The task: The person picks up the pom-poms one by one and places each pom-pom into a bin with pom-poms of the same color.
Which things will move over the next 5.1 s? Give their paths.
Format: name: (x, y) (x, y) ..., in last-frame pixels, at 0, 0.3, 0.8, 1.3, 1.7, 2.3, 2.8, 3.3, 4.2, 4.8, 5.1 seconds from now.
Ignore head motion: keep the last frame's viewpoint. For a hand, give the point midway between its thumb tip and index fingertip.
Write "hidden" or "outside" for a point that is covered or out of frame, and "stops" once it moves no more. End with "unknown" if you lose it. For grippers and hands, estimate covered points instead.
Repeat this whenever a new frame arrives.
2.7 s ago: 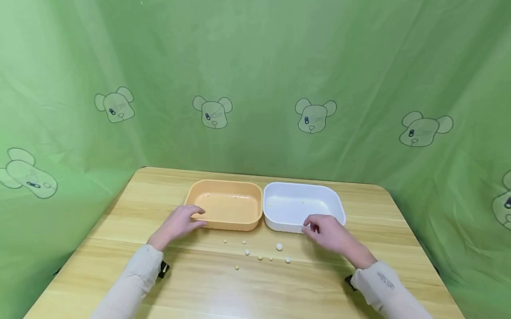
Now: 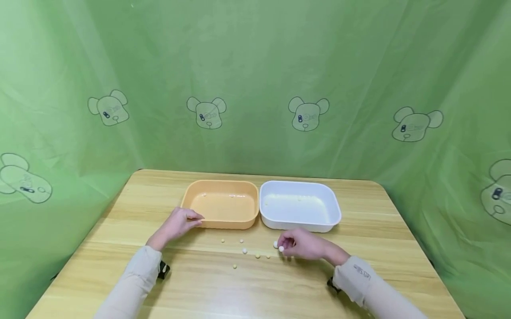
medium white pom-pom: (281, 249) (278, 238) (271, 222) (261, 212) (252, 205) (246, 203) (244, 199) stops
right hand: (293, 249) (290, 240) (284, 224) (274, 213) (265, 206) (260, 203) (258, 199) (259, 194) (278, 213) (294, 232) (296, 240)

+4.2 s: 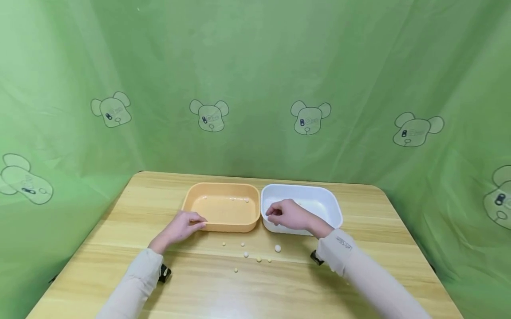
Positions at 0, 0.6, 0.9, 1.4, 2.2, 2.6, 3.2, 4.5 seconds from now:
large white pom-pom: (277, 248) (277, 248) (277, 248) (277, 248) (278, 248) (277, 248) (279, 247) (272, 224)
right hand: (280, 217) (296, 235) (298, 244) (296, 249) (290, 250) (290, 250) (290, 249) (283, 226)

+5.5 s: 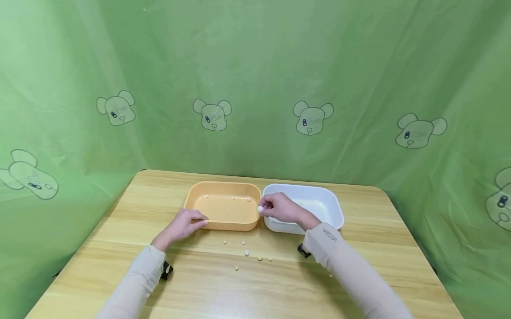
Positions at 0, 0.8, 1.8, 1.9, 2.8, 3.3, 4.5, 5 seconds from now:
large white pom-pom: (260, 209) (255, 206) (250, 201) (249, 200) (240, 197) stops
right hand: (271, 211) (267, 208) (261, 203) (261, 202) (262, 196) (267, 210) (260, 253) (258, 253)

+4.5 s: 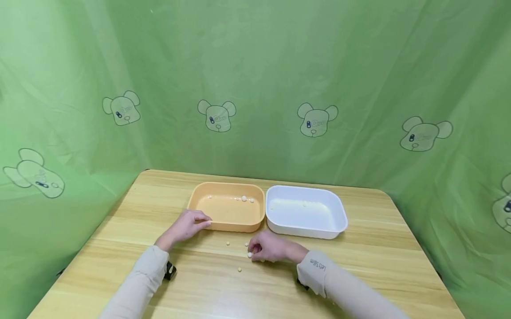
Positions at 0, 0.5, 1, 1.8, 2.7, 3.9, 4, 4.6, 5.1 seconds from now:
medium white pom-pom: (249, 254) (250, 254) (251, 252) (256, 244) (258, 227) (251, 210) (251, 210) (252, 207) (249, 205)
right hand: (263, 254) (261, 254) (262, 253) (267, 244) (270, 228) (263, 211) (263, 210) (263, 207) (261, 205)

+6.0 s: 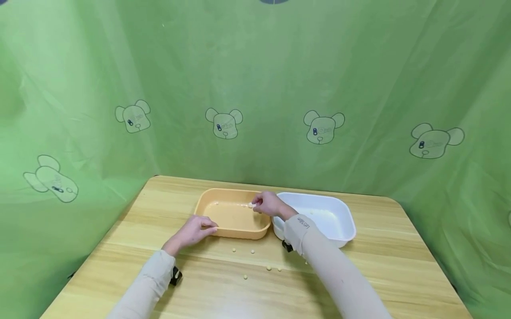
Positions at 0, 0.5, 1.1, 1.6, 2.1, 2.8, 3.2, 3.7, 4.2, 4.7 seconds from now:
medium white pom-pom: (254, 206) (243, 218) hidden hidden hidden hidden hidden hidden hidden hidden
right hand: (266, 206) (267, 206) (271, 216) (273, 234) (273, 249) (267, 250) (265, 252) (267, 254) (271, 254) (274, 256)

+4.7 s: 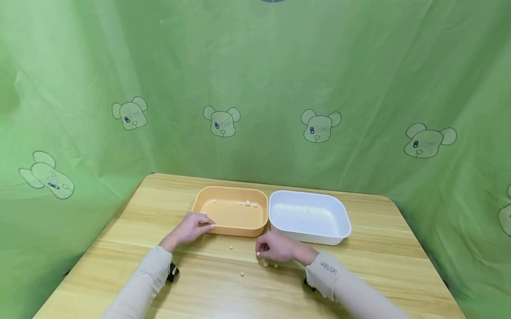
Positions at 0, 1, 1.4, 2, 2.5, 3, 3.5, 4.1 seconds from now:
small white pom-pom: (258, 253) (259, 244) (258, 239) (259, 233) (259, 228) (258, 222) (257, 217) (254, 211)
right hand: (271, 254) (271, 244) (271, 239) (271, 234) (271, 229) (271, 223) (269, 218) (268, 212)

